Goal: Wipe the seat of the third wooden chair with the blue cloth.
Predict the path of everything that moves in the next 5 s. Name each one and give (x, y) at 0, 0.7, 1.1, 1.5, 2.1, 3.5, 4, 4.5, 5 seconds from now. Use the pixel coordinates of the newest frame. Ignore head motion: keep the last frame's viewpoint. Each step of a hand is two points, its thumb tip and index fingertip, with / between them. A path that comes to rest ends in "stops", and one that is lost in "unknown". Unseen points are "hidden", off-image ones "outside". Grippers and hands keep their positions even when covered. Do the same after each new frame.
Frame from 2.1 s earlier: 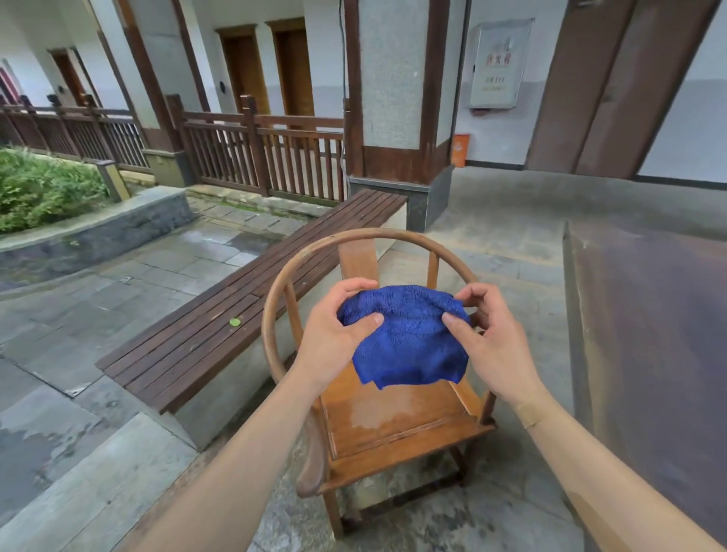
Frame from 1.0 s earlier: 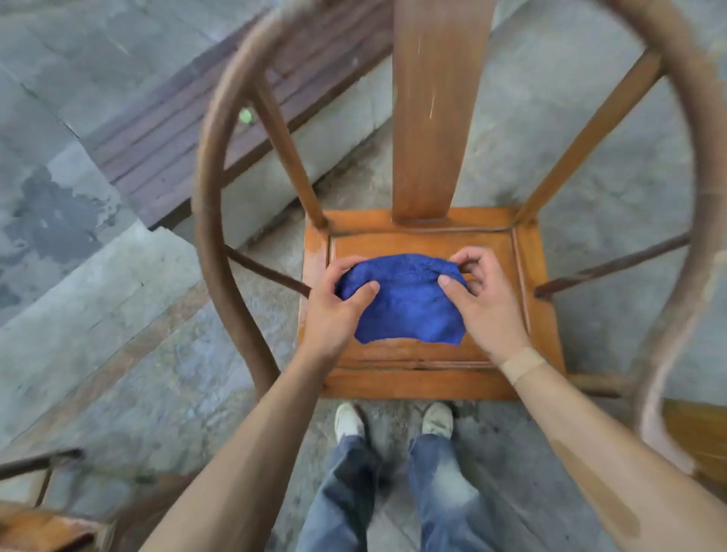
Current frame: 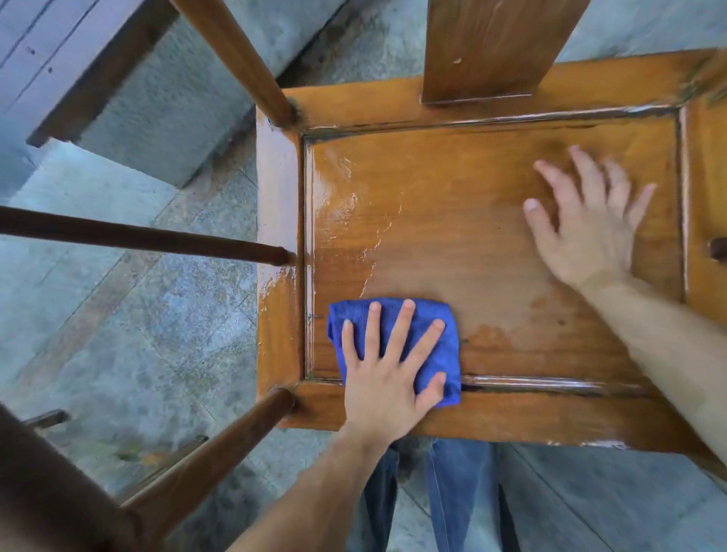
blue cloth: (394, 347) (360, 93) (352, 212) (375, 371) (612, 68) (535, 143) (660, 137) (412, 349) (613, 192)
left hand: (437, 368)/(429, 322) (386, 77)/(375, 90) (380, 244)/(376, 205) (421, 390)/(422, 350) (659, 75)/(648, 57) (585, 163)/(572, 110) (638, 172)/(677, 144) (448, 389)/(450, 344) (652, 230)/(670, 178)
right hand: (530, 208)/(539, 175) (536, 203)/(545, 167) (533, 203)/(542, 168) (590, 230)/(601, 196) (603, 225)/(646, 180) (587, 233)/(620, 200) (608, 222)/(648, 194) (650, 224)/(670, 190) (661, 282)/(688, 256)

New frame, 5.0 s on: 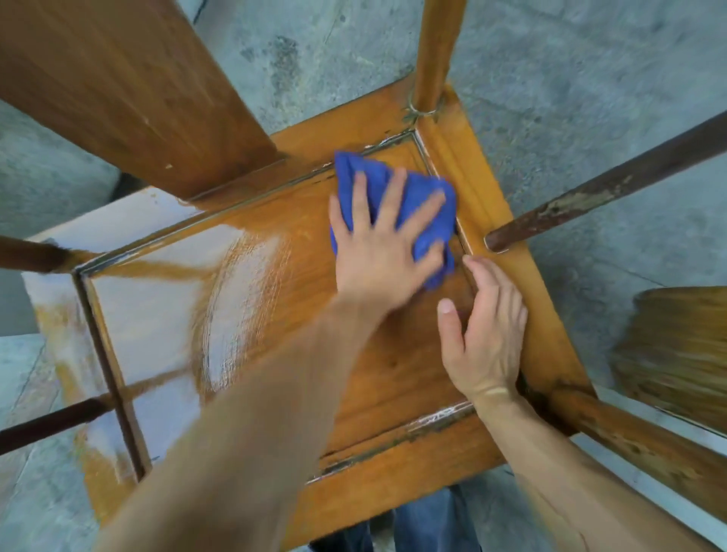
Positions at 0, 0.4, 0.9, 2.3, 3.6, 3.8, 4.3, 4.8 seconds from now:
blue cloth: (393, 219) (338, 149) (333, 242) (464, 119) (483, 374) (406, 381) (209, 436) (264, 423)
left hand: (438, 242)/(432, 191) (378, 156)/(362, 117) (367, 237)/(358, 196) (490, 132)/(475, 148) (508, 413)/(518, 366) (411, 442)/(428, 395) (283, 418)/(232, 394) (229, 431)/(201, 407)
right hand: (451, 295)/(470, 258) (431, 307)/(449, 268) (406, 268)/(408, 237) (430, 265)/(432, 241) (430, 292)/(411, 267) (423, 312)/(415, 274) (285, 374)/(288, 334) (262, 394)/(249, 353)

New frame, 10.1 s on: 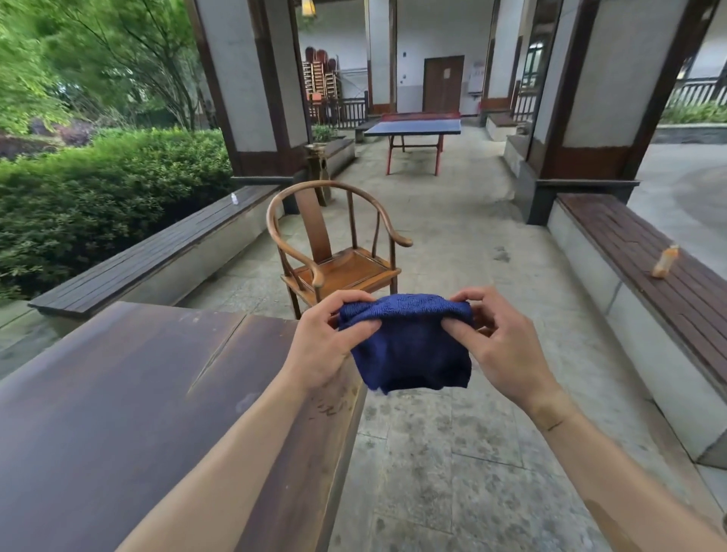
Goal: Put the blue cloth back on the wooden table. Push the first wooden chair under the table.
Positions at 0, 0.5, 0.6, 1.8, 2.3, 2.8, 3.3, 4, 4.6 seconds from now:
blue cloth: (409, 341) (385, 281) (376, 274) (320, 238) (323, 295) (333, 357) stops
left hand: (375, 322)/(374, 299) (362, 271)/(361, 254) (354, 264)/(352, 248) (298, 254)/(292, 242) (308, 308)/(300, 301) (317, 361)/(309, 359) (302, 355)/(290, 358) (294, 229)/(261, 219) (343, 212)/(320, 205)
right hand: (442, 320)/(449, 302) (410, 268)/(411, 253) (398, 259)/(398, 244) (315, 236)/(315, 224) (320, 286)/(317, 277) (325, 344)/(321, 338) (315, 337)/(306, 332) (305, 213)/(295, 198) (367, 205)/(360, 197)

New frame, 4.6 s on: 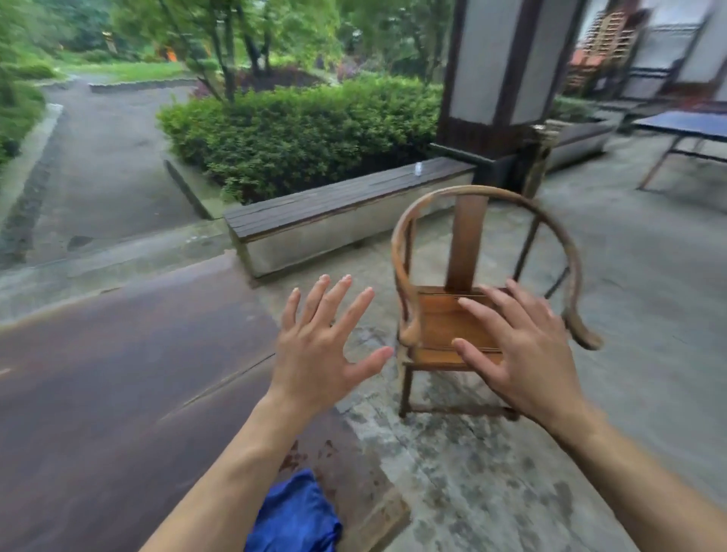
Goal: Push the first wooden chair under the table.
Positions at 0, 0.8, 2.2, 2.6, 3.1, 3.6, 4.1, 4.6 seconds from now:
left hand: (397, 342)/(375, 295) outside/(719, 300) outside outside/(708, 203) (664, 167)/(646, 172) (613, 150)/(595, 154) (577, 136)/(560, 141) (511, 132)/(499, 136)
right hand: (472, 341)/(477, 306) outside outside outside (680, 166)/(671, 170) (625, 148)/(616, 151) (582, 133)/(573, 135) (514, 128)/(505, 130)

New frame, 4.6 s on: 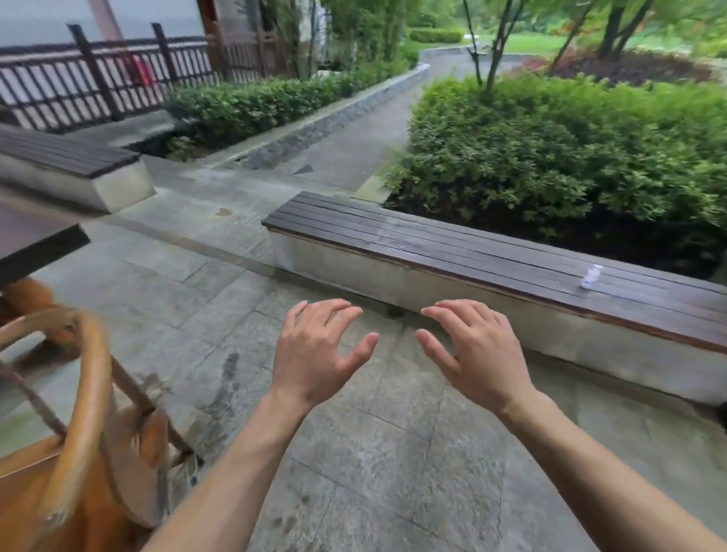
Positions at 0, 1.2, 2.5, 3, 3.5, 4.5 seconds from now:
wooden round-back armchair: (74, 467) (74, 467) (115, 520) (107, 514) (101, 525) (71, 541)
left hand: (366, 329)/(352, 311) (152, 324)/(115, 352) outside outside outside outside
right hand: (419, 328)/(423, 311) (167, 268)/(148, 276) (156, 458)/(134, 457) (143, 462)/(121, 462) (141, 462)/(120, 460) (124, 483)/(106, 481)

